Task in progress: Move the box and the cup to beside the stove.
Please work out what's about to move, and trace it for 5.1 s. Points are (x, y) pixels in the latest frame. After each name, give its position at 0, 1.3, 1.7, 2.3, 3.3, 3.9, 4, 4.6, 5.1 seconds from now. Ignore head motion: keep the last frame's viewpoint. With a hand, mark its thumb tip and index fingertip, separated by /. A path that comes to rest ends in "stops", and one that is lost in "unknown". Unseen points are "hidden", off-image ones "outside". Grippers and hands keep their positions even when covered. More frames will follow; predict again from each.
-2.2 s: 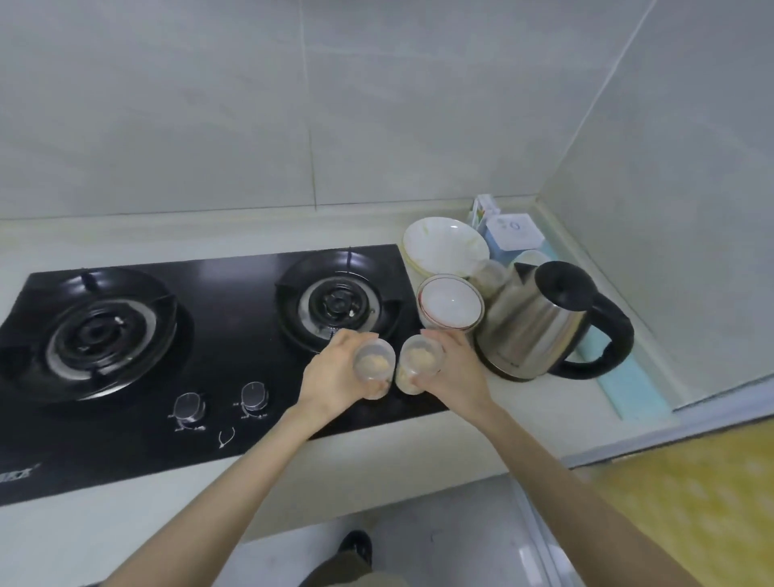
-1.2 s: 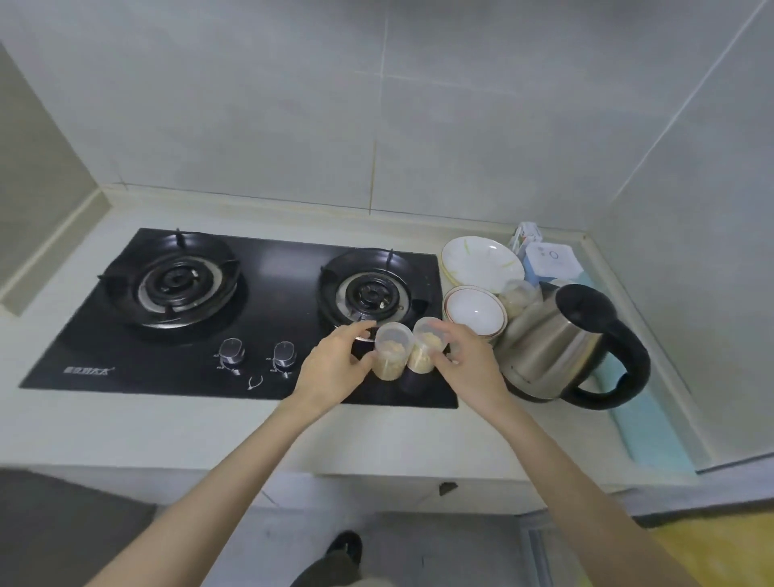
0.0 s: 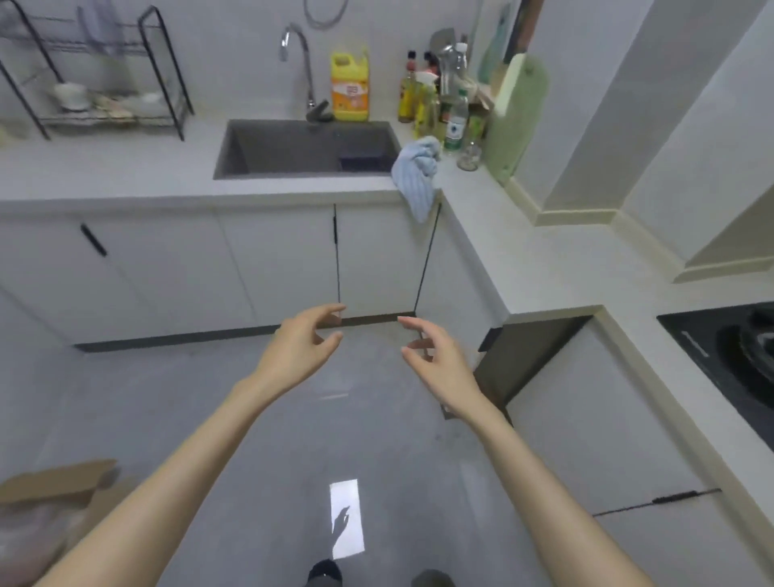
small white and green carton: hidden outside outside outside outside outside outside (159, 151) (298, 227)
clear lidded cup of oats: hidden outside outside outside outside (30, 104) (51, 107) (178, 168) (296, 270)
left hand: (340, 332)/(345, 305) outside outside outside outside outside outside/(5, 86) (152, 157)/(172, 139) (287, 227)/(317, 214)
right hand: (403, 349)/(397, 319) outside outside outside outside (5, 95)/(19, 71) (26, 98)/(43, 75) (161, 159)/(193, 138) (290, 255)/(331, 241)

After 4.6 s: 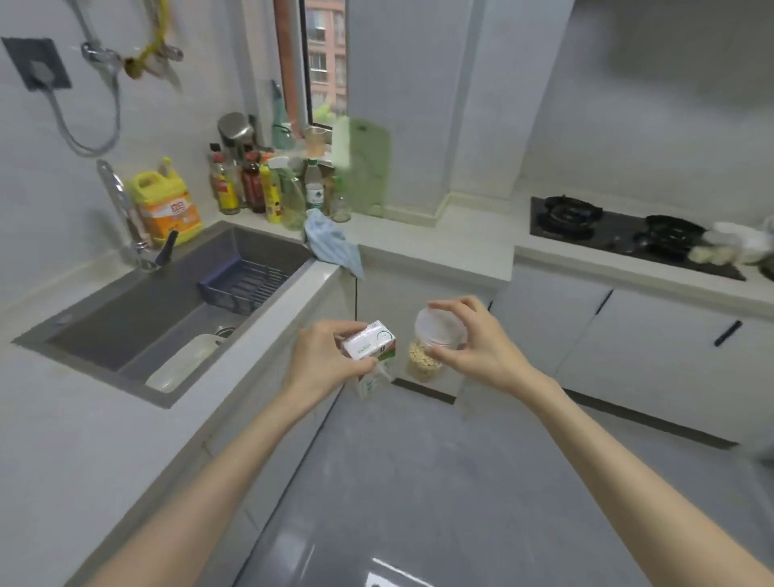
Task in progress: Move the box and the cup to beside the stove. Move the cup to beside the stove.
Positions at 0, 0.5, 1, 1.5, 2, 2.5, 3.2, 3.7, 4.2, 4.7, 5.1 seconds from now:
small white and green carton: (371, 353) (559, 301) (660, 257) (717, 259) (747, 257) (747, 262) (738, 265) (732, 266) stops
clear lidded cup of oats: (435, 341) (632, 306) (727, 252) outside outside outside (771, 249) outside outside outside hidden
left hand: (373, 365)/(375, 329) (571, 297)/(578, 272) (671, 241)/(681, 224) (733, 242)/(741, 228) (772, 239)/(773, 226) (765, 243)/(766, 241) (769, 246)/(765, 238) (763, 246)/(762, 234) (766, 227)/(761, 219) (722, 225)/(711, 217) (678, 263)/(664, 253)
right hand: (426, 346)/(428, 302) (625, 301)/(637, 271) (720, 246)/(743, 225) outside outside outside (771, 255)/(770, 243) outside outside (736, 222)/(725, 212) (689, 244)/(673, 235)

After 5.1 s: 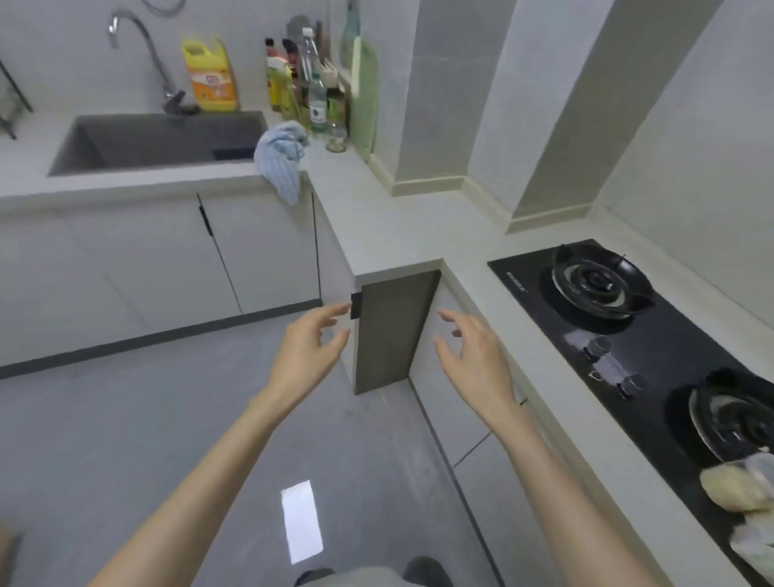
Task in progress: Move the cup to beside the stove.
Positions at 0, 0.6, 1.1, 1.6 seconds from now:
left hand: (347, 327)/(352, 304) (30, 258)/(29, 239) outside outside
right hand: (438, 335)/(438, 308) (131, 249)/(123, 230) outside outside

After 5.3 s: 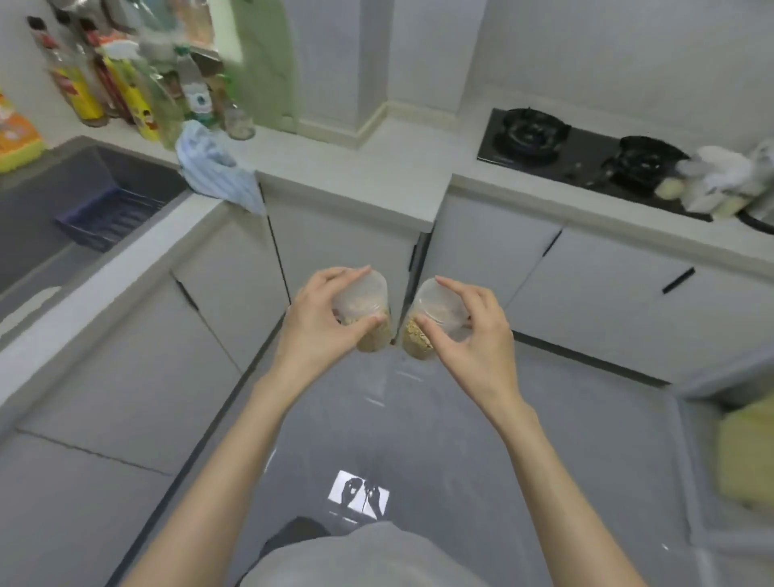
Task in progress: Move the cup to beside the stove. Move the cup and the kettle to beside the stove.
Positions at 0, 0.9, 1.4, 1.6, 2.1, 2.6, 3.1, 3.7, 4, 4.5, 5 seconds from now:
clear lidded cup of oats: (364, 309) (664, 224) (736, 218) (747, 219) (745, 226) (743, 227) (758, 212) (755, 216) (755, 216) hidden hidden
clear lidded cup of oats: (435, 317) (706, 284) (765, 265) outside (757, 256) (749, 254) (759, 239) (760, 237) (760, 237) hidden hidden
left hand: (386, 316)/(370, 266) (692, 213)/(705, 185) (768, 208)/outside outside (770, 215)/outside (767, 214)/outside outside (714, 189)/(703, 175) (636, 222)/(617, 209) (489, 382)/(456, 370) outside
right hand: (417, 318)/(436, 280) (729, 222)/(760, 217) outside outside outside outside outside (748, 200)/(739, 187) (669, 213)/(652, 204) (506, 309)/(483, 303) (242, 448)/(201, 455)

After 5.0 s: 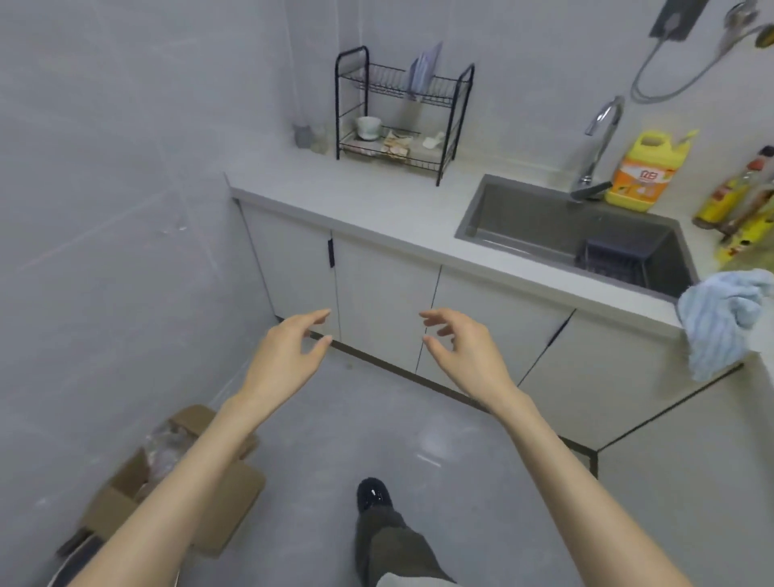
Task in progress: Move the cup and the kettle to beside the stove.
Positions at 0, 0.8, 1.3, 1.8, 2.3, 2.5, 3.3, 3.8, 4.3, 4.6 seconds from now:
gray plastic cup: (304, 134) (304, 134) (304, 134) (301, 134) (307, 147) (305, 143) (300, 138) (396, 167) (566, 285) (733, 452)
clear glass mug: (319, 139) (319, 139) (319, 139) (319, 139) (319, 140) (318, 140) (327, 128) (411, 160) (585, 293) outside
left hand: (330, 338)/(329, 310) (271, 164)/(265, 147) (268, 112)/(267, 99) (291, 120)/(296, 105) (302, 130)/(309, 119) (300, 128)/(305, 116) (288, 119)/(295, 98) (373, 145)/(395, 121) (539, 267)/(591, 241) (702, 431)/outside
right hand: (425, 336)/(420, 314) (329, 159)/(324, 147) (310, 122)/(310, 115) (310, 126)/(318, 120) (317, 128)/(313, 129) (316, 129)/(313, 128) (323, 115)/(317, 112) (403, 147)/(392, 149) (592, 286)/(566, 291) outside/(757, 529)

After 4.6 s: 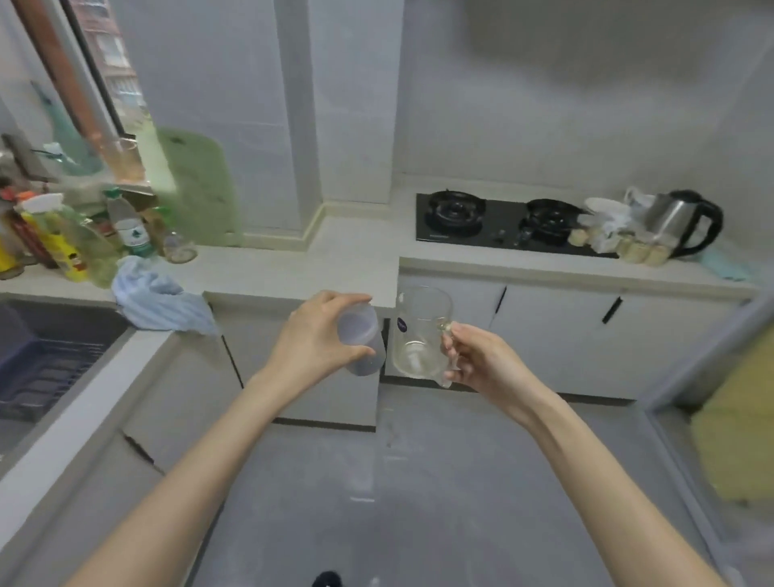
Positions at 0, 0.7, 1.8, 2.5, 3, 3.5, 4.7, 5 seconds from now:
gray plastic cup: (360, 338) (529, 231) (678, 229) (690, 237) (689, 236) (672, 235) (677, 231) (677, 231)
clear glass mug: (422, 334) (564, 240) (715, 242) (698, 254) (687, 254) stops
left hand: (375, 354)/(370, 299) (538, 238)/(547, 209) (684, 233)/(692, 217) (696, 243)/(698, 229) (695, 245)/(687, 230) (671, 245)/(660, 229) (662, 229)/(653, 215) (648, 227)/(635, 216)
right hand: (445, 326)/(446, 348) (585, 235)/(580, 241) (727, 244)/(726, 245) (717, 258)/(720, 253) (706, 256)/(711, 251) (712, 251)/(715, 248) (704, 233)/(695, 228) (667, 228)/(656, 222)

